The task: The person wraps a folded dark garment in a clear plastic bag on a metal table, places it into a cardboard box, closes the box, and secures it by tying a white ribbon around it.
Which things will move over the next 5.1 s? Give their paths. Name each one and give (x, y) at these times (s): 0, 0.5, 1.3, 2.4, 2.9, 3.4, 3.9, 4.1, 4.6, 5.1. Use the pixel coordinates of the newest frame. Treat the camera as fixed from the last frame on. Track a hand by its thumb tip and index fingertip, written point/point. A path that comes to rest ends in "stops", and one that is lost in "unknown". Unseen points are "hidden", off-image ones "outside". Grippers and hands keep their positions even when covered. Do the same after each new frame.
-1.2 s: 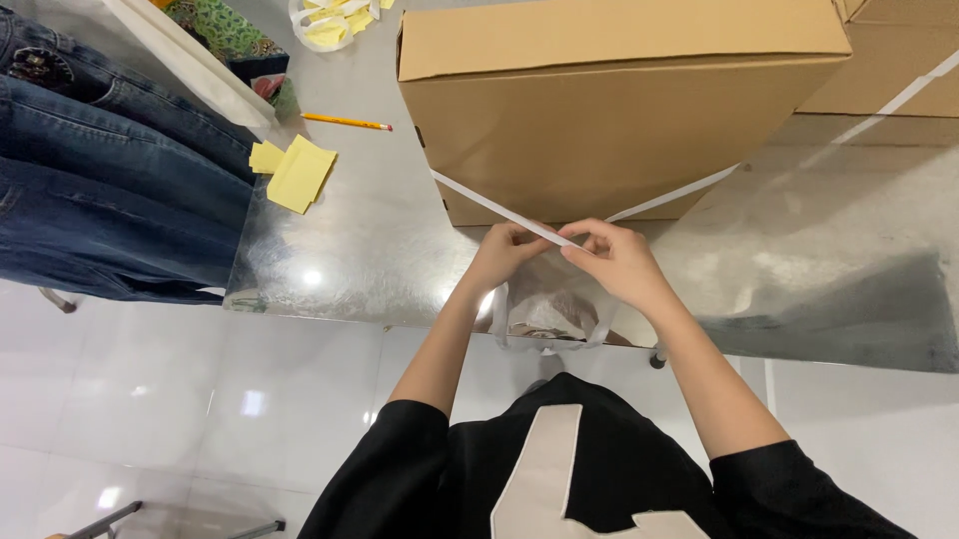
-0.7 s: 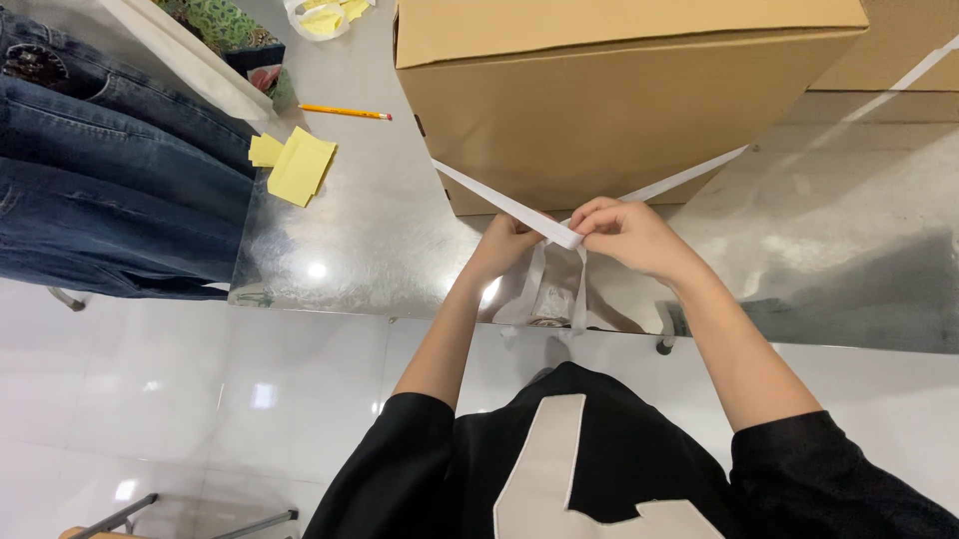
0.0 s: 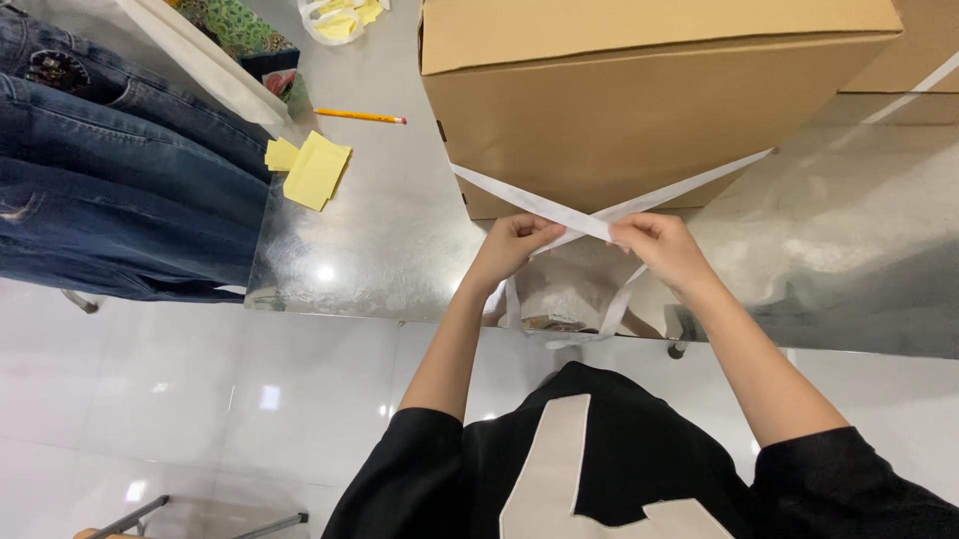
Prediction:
brown cardboard box: (629, 105) (629, 105) (629, 105) (629, 105) (629, 105) (629, 105) (629, 105) (643, 96) (665, 89) (653, 93)
white ribbon: (587, 226) (603, 196) (605, 190) (624, 196) (623, 201) (607, 181) (601, 180) (601, 181) (611, 177) (566, 191)
left hand: (562, 231)/(557, 236) (568, 210)/(569, 221) outside (676, 60)/(627, 89) (646, 15)/(607, 24) (632, 9)/(608, 16) (628, 8)/outside (672, 75)/outside (671, 114)/outside (603, 68)/outside
right hand: (614, 229)/(609, 240) (611, 198)/(615, 205) (619, 195)/(616, 203) (625, 207)/(625, 223) (610, 236)/(621, 248) (585, 215)/(591, 222) (577, 214)/(575, 219) (575, 212)/(574, 218) (587, 216)/(582, 222) (621, 177)/(600, 184)

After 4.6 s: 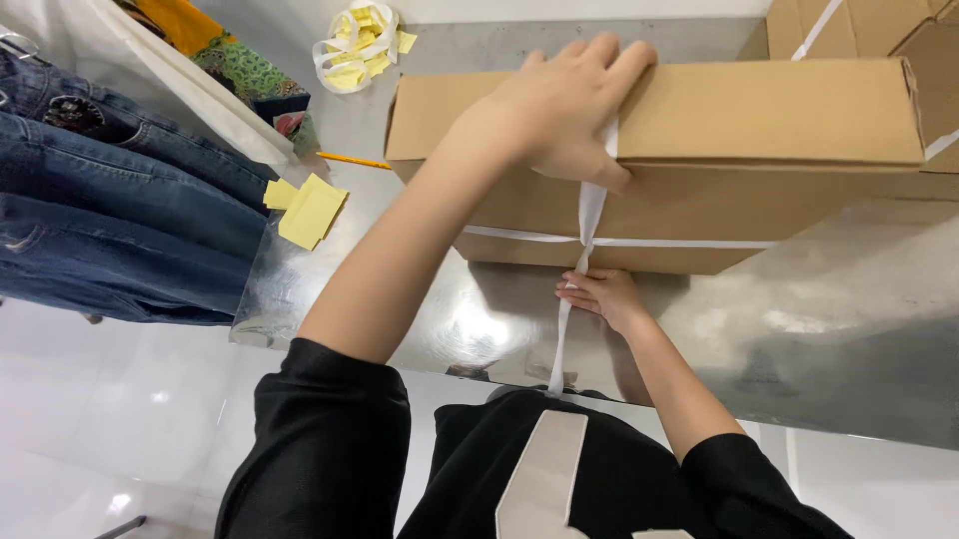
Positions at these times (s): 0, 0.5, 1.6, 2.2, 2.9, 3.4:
brown cardboard box: (637, 165) (630, 165) (579, 268) (571, 251) (568, 251) (574, 228)
white ribbon: (587, 241) (540, 254) (569, 198) (565, 238) (571, 242) (579, 222)
left hand: (628, 198)/(642, 78) (537, 171)/(590, 32) (547, 301)/(582, 235) (561, 328)/(588, 321) (544, 337)/(565, 287) (516, 261)/(518, 233)
right hand: (568, 274)/(564, 279) (602, 238)/(583, 242) (627, 42)/(611, 30) (589, 268)/(578, 266) (586, 477)/(572, 435) (713, 258)/(720, 240)

